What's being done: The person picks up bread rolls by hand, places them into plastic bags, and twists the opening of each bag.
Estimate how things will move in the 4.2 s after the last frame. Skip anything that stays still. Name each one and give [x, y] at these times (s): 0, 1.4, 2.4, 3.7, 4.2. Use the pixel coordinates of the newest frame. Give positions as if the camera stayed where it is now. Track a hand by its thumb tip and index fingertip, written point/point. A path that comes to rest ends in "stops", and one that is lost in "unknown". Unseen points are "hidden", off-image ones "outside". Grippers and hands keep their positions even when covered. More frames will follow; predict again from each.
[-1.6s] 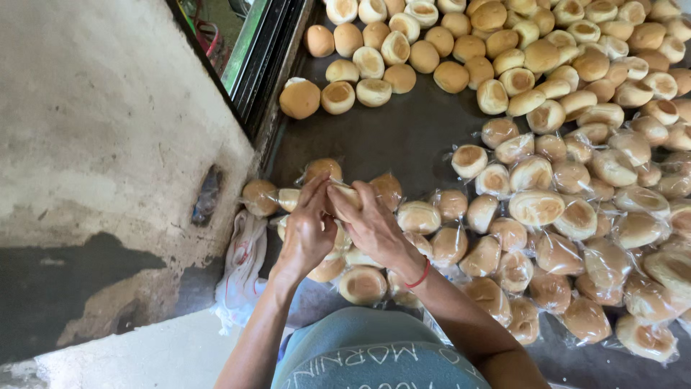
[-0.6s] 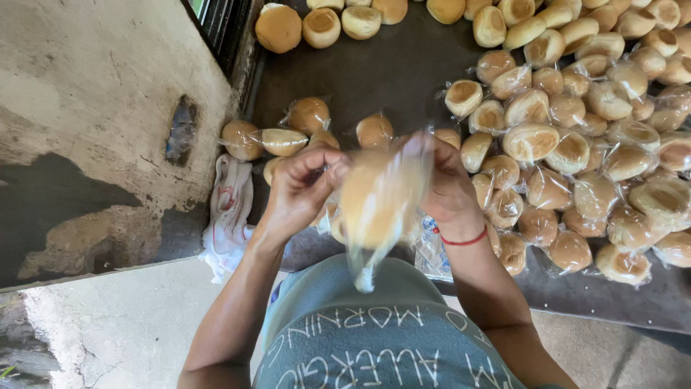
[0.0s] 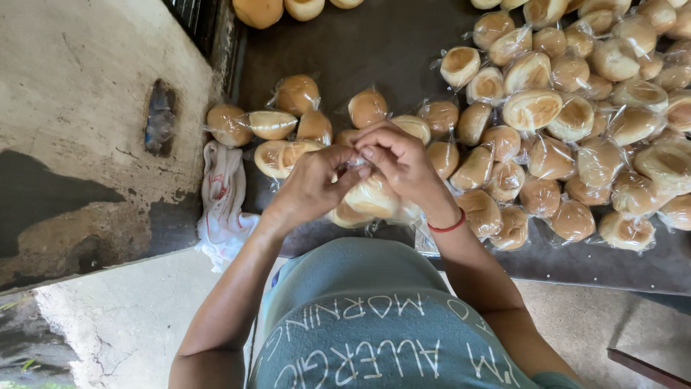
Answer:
large golden bread roll: [258, 10] [258, 10] [258, 10] [248, 22] outside
clear plastic bag: hidden [375, 138] [312, 128] [283, 116] [298, 145]
bread roll with browned base: [304, 6] [304, 6] [304, 6] [304, 6] outside
left hand: [363, 175]/[360, 167] [382, 139]/[385, 90] [309, 111]/[302, 92] [273, 119]/[276, 107] [276, 138]/[280, 128]
right hand: [364, 151]/[359, 148] [392, 153]/[387, 140] [336, 102]/[339, 99] [259, 26]/outside outside

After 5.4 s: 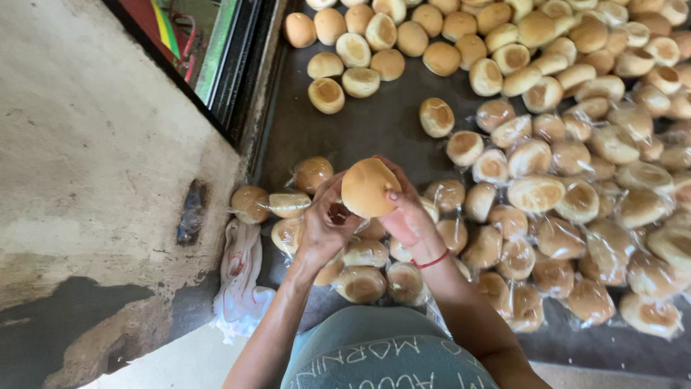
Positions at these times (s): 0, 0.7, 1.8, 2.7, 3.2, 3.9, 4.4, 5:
large golden bread roll: [369, 188] [384, 224] [369, 190] [356, 209] [354, 196] [352, 180] stops
clear plastic bag: [340, 214] [381, 222] [371, 186] [356, 205] [354, 194] [352, 180] stops
bagged bread roll: [361, 284] [361, 284] [361, 284] [361, 284] [361, 284] [361, 284] [364, 303] [378, 301]
bagged golden bread roll: [491, 292] [491, 292] [491, 292] [491, 292] [491, 292] [491, 292] [497, 273] [505, 270]
left hand: [359, 212]/[348, 178] [365, 246]/[390, 210] [355, 216]/[349, 220] [350, 186]/[351, 191] [381, 236]/[382, 221] [388, 260]/[392, 231] [389, 271]/[380, 244] [366, 258]/[381, 229]
right hand: [385, 197]/[378, 158] [387, 237]/[384, 210] [370, 238]/[375, 237] [359, 201]/[359, 186] [427, 241]/[425, 240] [427, 299]/[441, 274] [455, 302]/[472, 281] [465, 300]/[472, 279]

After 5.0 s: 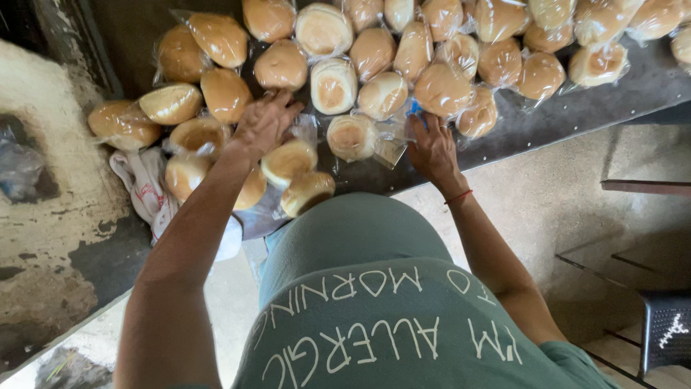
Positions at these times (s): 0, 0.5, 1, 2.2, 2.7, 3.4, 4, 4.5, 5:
stack of clear plastic bags: [302, 130] [302, 112] [311, 71] [256, 120] [268, 102] [286, 60] [296, 61] [238, 91] [180, 77]
clear plastic bag: hidden hidden hidden hidden hidden hidden [335, 21] [244, 27] [161, 51]
large bagged bread roll: [199, 138] [183, 156] stops
bagged golden bread roll: [444, 89] [431, 110] stops
left hand: [299, 140]/[301, 101] [300, 105]/[295, 92] [295, 69]/[272, 25] [250, 74]/[261, 63] [216, 47]/[238, 38] [290, 33]/[276, 5] [310, 17]/[316, 7] [208, 37]/[199, 23] [190, 63]/[154, 35]
right hand: [412, 140]/[412, 115] [376, 125]/[376, 95] [319, 80]/[327, 45] [242, 142]/[259, 144] [233, 63]/[254, 79] [304, 31]/[306, 30] outside [265, 1]/[267, 1] outside

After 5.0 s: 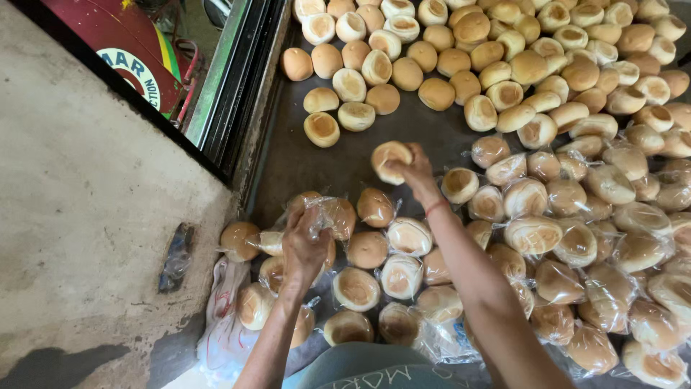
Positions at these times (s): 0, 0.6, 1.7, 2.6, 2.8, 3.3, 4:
bread roll with browned base: [391, 162] [370, 265] [364, 289] [359, 292] [362, 285] hidden hidden
stack of clear plastic bags: [315, 232] hidden hidden [325, 326] [332, 315] [346, 287] [322, 274]
clear plastic bag: [313, 214] [362, 255] [366, 275] [359, 279] [362, 273] hidden hidden
left hand: [326, 226]/[315, 204] [354, 264]/[352, 226] [350, 256]/[349, 254] [354, 265]/[354, 261] [356, 257]/[357, 257] [353, 250]/[347, 226] [322, 234]/[324, 233]
right hand: [386, 165]/[398, 147] [362, 268]/[363, 235] [389, 265]/[387, 264] [364, 268]/[363, 258] [367, 263]/[368, 260] [362, 261]/[365, 260] [335, 226]/[340, 223]

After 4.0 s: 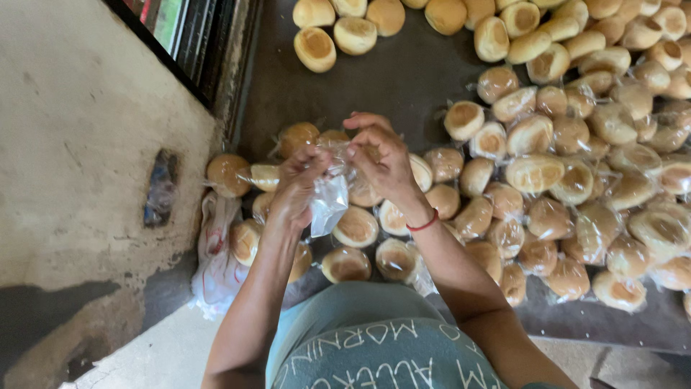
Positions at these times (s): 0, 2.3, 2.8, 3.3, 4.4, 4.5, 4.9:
pale bread roll: hidden hidden hidden hidden [401, 174] [372, 165] [348, 209]
clear plastic bag: [337, 162] [280, 204] [285, 196] [293, 162] [353, 159] [342, 161] [355, 197]
small golden bread roll: [313, 12] [313, 45] [294, 78] stops
small golden bread roll: [314, 49] [307, 87] [303, 116] stops
pale bread roll: [355, 35] [361, 53] [343, 92] stops
pale bread roll: hidden [375, 85] [376, 109] stops
left hand: [330, 158]/[332, 159] [297, 207]/[299, 195] [297, 195]/[300, 183] [304, 170]/[305, 157] [364, 203]/[385, 163] [361, 207]/[389, 172] [337, 200]/[360, 170]
right hand: [346, 150]/[351, 147] outside unknown

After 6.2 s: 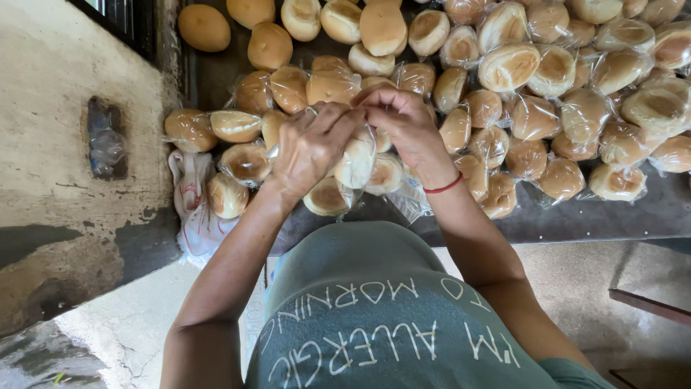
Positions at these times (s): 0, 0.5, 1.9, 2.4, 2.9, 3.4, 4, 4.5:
stack of clear plastic bags: [329, 163] [331, 162] [335, 171] hidden hidden hidden [302, 170] [306, 179]
pale bread roll: [355, 160] [361, 137] hidden hidden hidden hidden hidden hidden
clear plastic bag: [355, 157] [361, 131] hidden hidden hidden hidden hidden hidden
round golden bread roll: [382, 27] [382, 27] [382, 27] [379, 13] [340, 69] [336, 96] [366, 148] [365, 158]
clear plastic bag: hidden hidden [351, 121] [244, 102] [309, 99] [334, 98] [365, 141] [363, 151]
left hand: [351, 124]/[353, 111] [345, 102]/[346, 106] [331, 116]/[331, 112] [299, 79]/[291, 53] [319, 105]/[311, 46] [319, 107]/[345, 79] [319, 91]/[317, 92] [345, 124]/[348, 123]
right hand: [364, 112]/[358, 108] [378, 110]/[378, 109] [355, 115]/[359, 115] [365, 34]/[396, 13] [338, 94]/[349, 40] [347, 110]/[345, 96] [380, 87]/[378, 93] [349, 103]/[344, 100]

